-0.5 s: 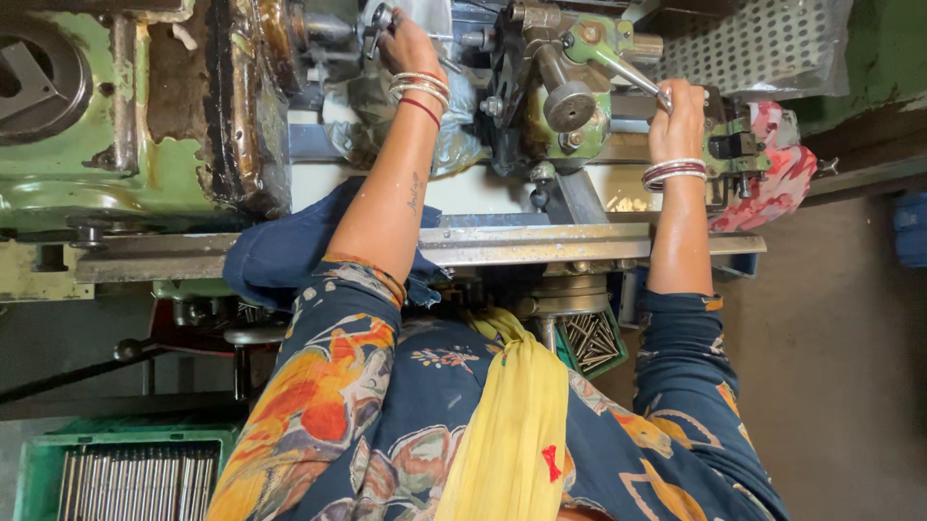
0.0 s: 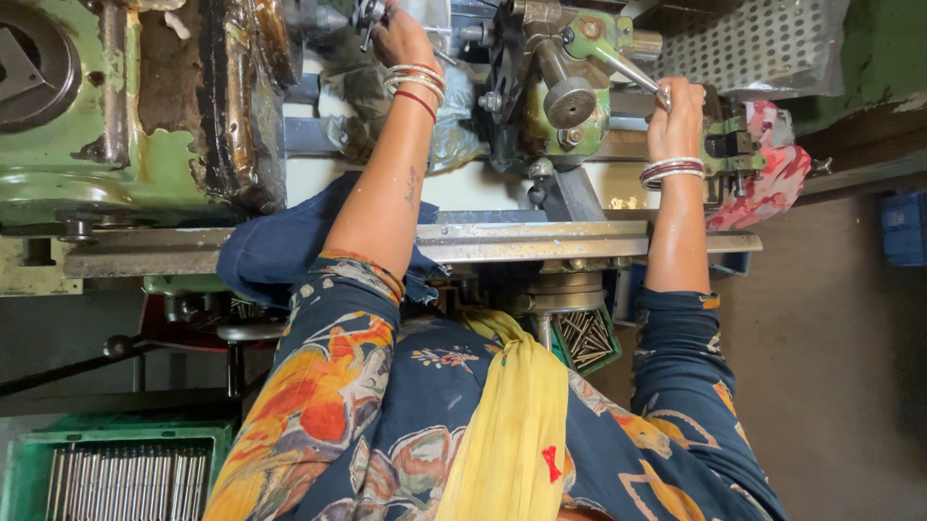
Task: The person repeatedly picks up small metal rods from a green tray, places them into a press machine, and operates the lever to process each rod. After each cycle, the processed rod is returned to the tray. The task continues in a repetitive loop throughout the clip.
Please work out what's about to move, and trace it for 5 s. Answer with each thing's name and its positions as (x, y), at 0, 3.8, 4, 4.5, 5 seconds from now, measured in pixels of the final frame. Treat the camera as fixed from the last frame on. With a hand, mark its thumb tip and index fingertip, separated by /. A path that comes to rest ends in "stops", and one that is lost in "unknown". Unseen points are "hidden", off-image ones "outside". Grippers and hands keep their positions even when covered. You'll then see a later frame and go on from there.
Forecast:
steel lever with black knob: (626, 69) (645, 92) (645, 92) hidden hidden
steel rod: hidden hidden (301, 117) (248, 358) (281, 360)
small metal ring clamp: hidden hidden (305, 112) (288, 253) (274, 361)
left hand: outside/(383, 9) (462, 59)/(454, 52) (329, 131)/(310, 112) (270, 355)/(243, 347) (281, 358)/(261, 346)
right hand: (667, 88)/(661, 81) (626, 245)/(634, 243) (633, 269)/(645, 263) (336, 323)/(333, 331) (275, 346)/(278, 362)

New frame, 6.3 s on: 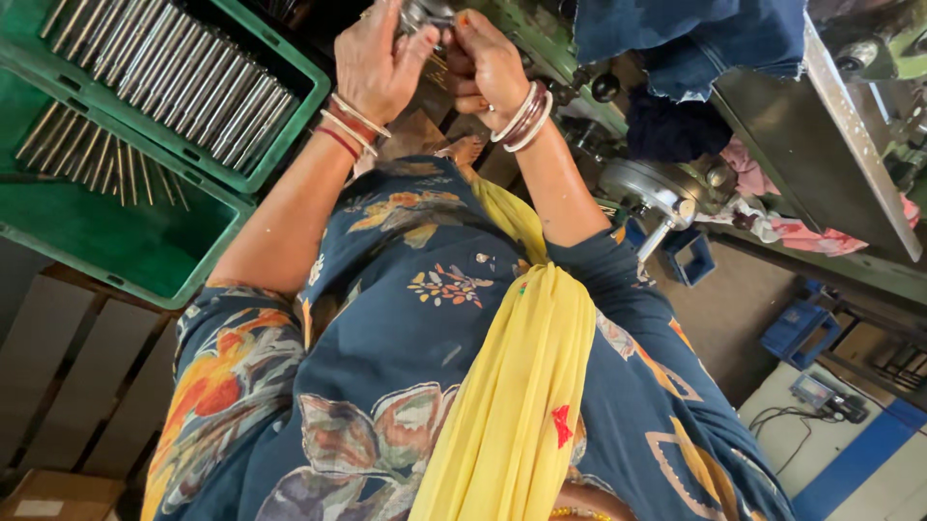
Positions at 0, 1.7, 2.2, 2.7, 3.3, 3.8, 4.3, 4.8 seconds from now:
steel rod: hidden hidden hidden hidden (400, 85) outside outside outside
small metal ring clamp: (426, 14) (565, 28) outside (458, 8) (424, 10) (512, 37) (603, 65) hidden
right hand: (460, 12)/(456, 41) (581, 42)/(572, 52) (568, 13)/(560, 23) (468, 14)/(464, 22) (466, 6)/(462, 1) (459, 96)/(448, 142) (587, 140)/(581, 146) unknown

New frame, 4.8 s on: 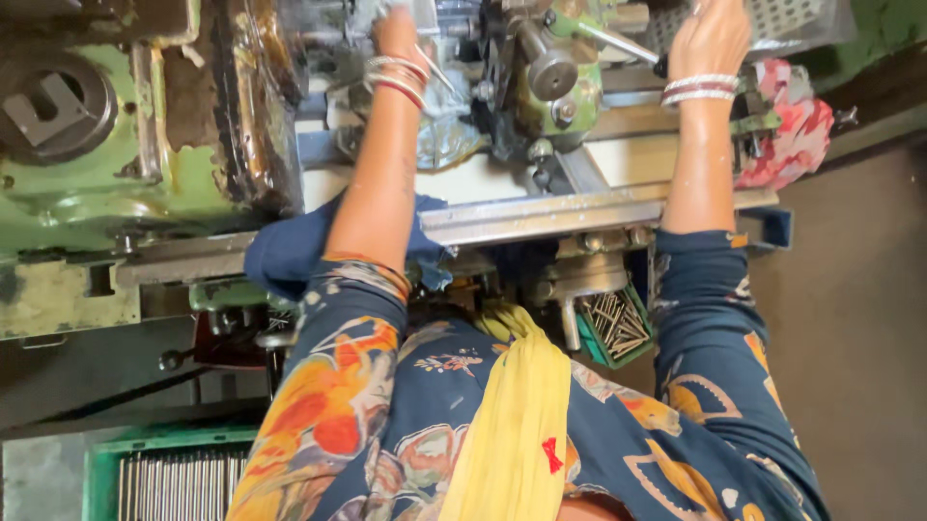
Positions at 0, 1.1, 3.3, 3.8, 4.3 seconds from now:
steel rod: (446, 29) hidden hidden (376, 64) hidden
steel rod: (437, 72) (443, 57) hidden (407, 34) hidden
left hand: outside/(400, 12) outside/(378, 11) unknown

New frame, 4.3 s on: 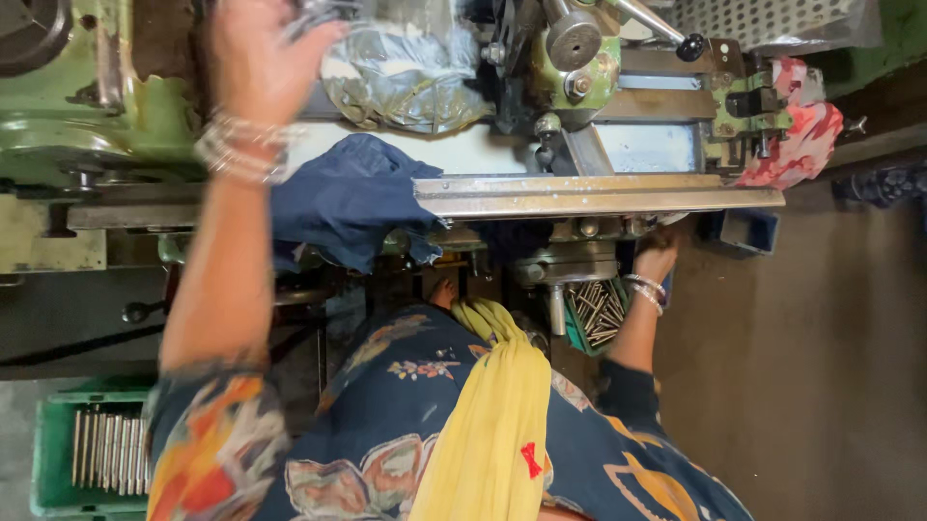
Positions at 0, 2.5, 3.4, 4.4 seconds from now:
small metal ring clamp: hidden (388, 243) (279, 295) (224, 369)
right hand: (648, 221)/(654, 206) (403, 248)/(405, 254) (289, 305)/(294, 302) (261, 337)/(269, 355)

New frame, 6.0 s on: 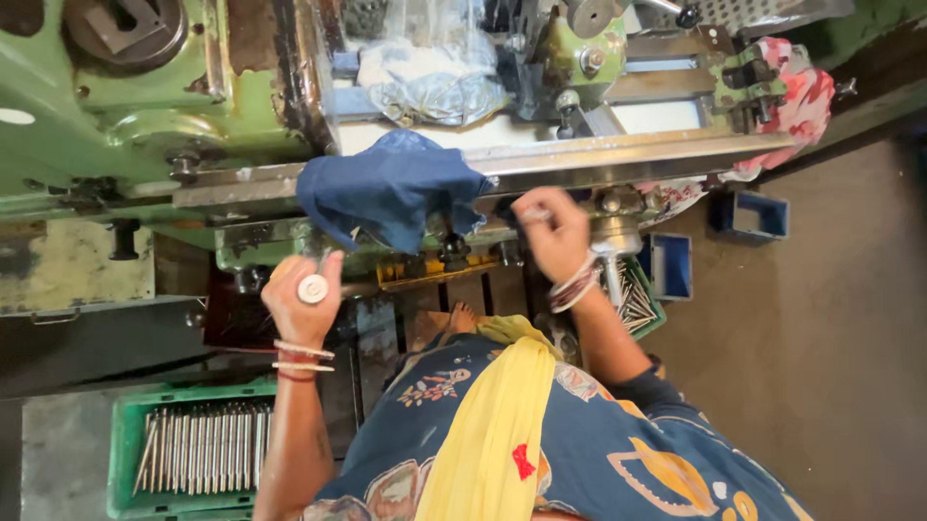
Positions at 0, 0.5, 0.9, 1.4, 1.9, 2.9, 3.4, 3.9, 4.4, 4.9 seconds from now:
steel lever with black knob: (663, 6) (663, 6) outside outside outside outside outside outside outside outside
steel rod: hidden hidden outside outside outside (378, 10) (457, 25) (460, 27) hidden hidden
steel rod: (311, 289) (466, 4) (422, 6) outside (466, 5) outside outside outside (461, 10) hidden
small metal ring clamp: (311, 289) (386, 106) outside outside outside outside outside hidden hidden hidden
left hand: (338, 253)/(316, 281) outside outside outside outside outside outside outside outside outside/(457, 3)
right hand: (526, 210)/(524, 209) outside (681, 9)/outside (684, 12)/outside (686, 9)/outside (681, 3)/(675, 5) (689, 0)/outside outside outside (695, 2)/outside

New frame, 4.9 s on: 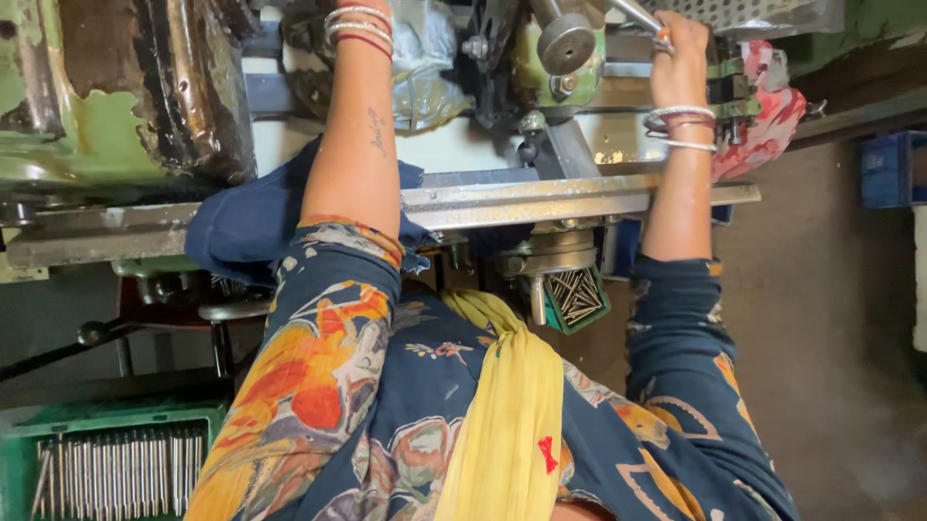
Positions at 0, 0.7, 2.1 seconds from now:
steel rod: hidden (345, 18) (200, 348)
left hand: outside (450, 3)/outside (208, 363)/(170, 362)
right hand: (674, 33)/(673, 2) (682, 180)/(671, 166) (198, 343)/(197, 354)

